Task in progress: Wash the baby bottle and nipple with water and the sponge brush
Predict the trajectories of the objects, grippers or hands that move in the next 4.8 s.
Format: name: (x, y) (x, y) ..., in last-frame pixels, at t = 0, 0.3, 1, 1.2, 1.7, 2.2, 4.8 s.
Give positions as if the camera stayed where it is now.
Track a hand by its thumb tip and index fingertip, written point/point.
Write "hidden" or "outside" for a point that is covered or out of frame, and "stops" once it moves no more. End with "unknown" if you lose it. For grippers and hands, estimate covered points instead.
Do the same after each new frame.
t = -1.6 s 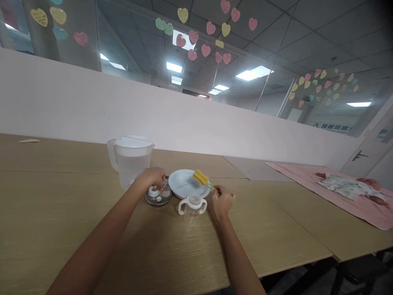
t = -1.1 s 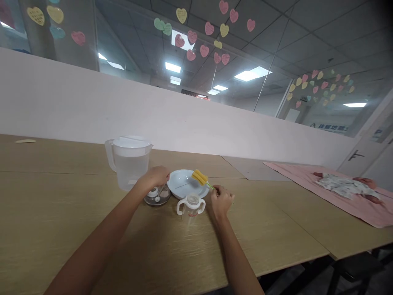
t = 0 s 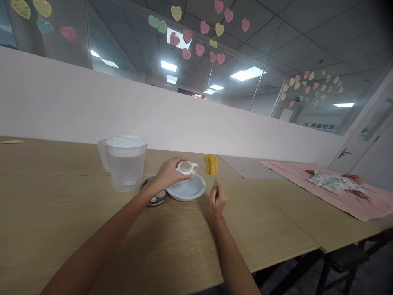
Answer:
clear baby bottle with white handles: (185, 170) (179, 169) (175, 170) (168, 168) (196, 183) (201, 214) (194, 215)
yellow sponge brush with green handle: (214, 177) (201, 180) (196, 184) (203, 182) (215, 185) (209, 188) (211, 188)
left hand: (191, 178)/(189, 162) (183, 175)/(185, 162) (184, 175)/(189, 175) (175, 171)/(181, 171) (203, 184)/(198, 164) (205, 223)/(211, 194) unknown
right hand: (215, 188)/(213, 180) (208, 190)/(203, 184) (203, 190)/(200, 187) (212, 190)/(208, 191) (219, 193)/(216, 195) (215, 196)/(211, 198) unknown

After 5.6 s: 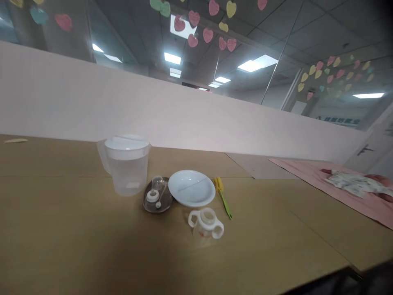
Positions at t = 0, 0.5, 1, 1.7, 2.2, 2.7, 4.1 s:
thin wire straw brush: (192, 186) (192, 186) (192, 186) (191, 186) (201, 181) (205, 183) (207, 187)
clear nipple with weighted straw: (163, 193) (163, 193) (163, 193) (161, 185) (160, 178) (189, 183) (193, 195)

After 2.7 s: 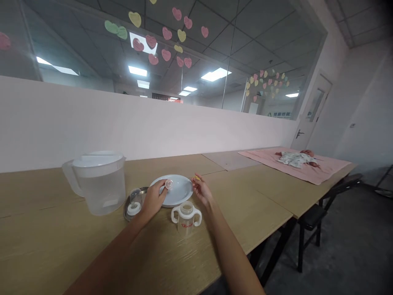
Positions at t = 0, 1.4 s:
clear nipple with weighted straw: (168, 185) (174, 196)
left hand: (169, 185)/(171, 183) (172, 198)/(174, 198)
right hand: (193, 178)/(195, 174) (190, 178)/(195, 165)

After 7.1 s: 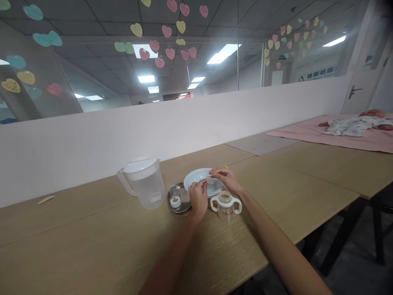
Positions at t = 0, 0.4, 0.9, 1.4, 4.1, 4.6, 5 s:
clear nipple with weighted straw: (209, 180) (207, 175) (209, 176) (208, 176) (207, 165) (215, 170) (221, 179)
left hand: (205, 183)/(208, 181) (202, 177)/(205, 175) (203, 178)/(207, 176) (204, 178)/(211, 175) (212, 169)/(212, 166) (219, 174)/(221, 171) (224, 184)/(226, 181)
right hand: (213, 174)/(213, 174) (213, 173)/(213, 175) (213, 174)/(213, 175) (212, 173)/(215, 177) (224, 171)/(225, 176) stops

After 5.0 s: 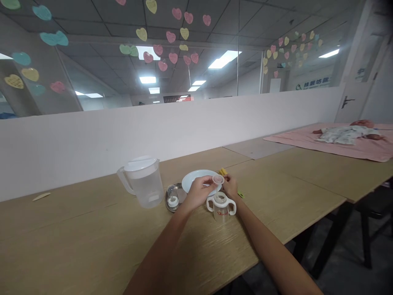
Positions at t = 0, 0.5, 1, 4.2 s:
clear nipple with weighted straw: (218, 180) (223, 197) stops
white bottle collar ring: (173, 201) (173, 201) (173, 201) (175, 193)
left hand: (220, 184)/(223, 181) (222, 197)/(225, 195) (171, 192)/(174, 192) (169, 186)/(167, 197)
right hand: (220, 175)/(221, 179) (220, 175)/(221, 180) (220, 177)/(221, 181) (234, 265)/(230, 274)

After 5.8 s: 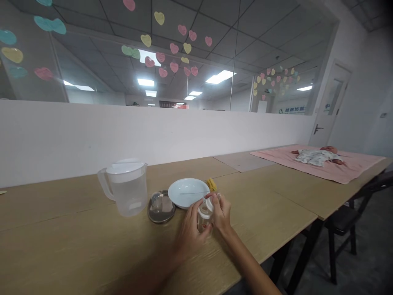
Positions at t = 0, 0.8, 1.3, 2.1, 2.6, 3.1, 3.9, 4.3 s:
left hand: (209, 224)/(205, 201) (204, 223)/(199, 200) (203, 221)/(198, 200) (202, 216)/(196, 198) (201, 216)/(195, 198) (201, 216)/(195, 199) (202, 218)/(194, 198) (202, 219)/(196, 199)

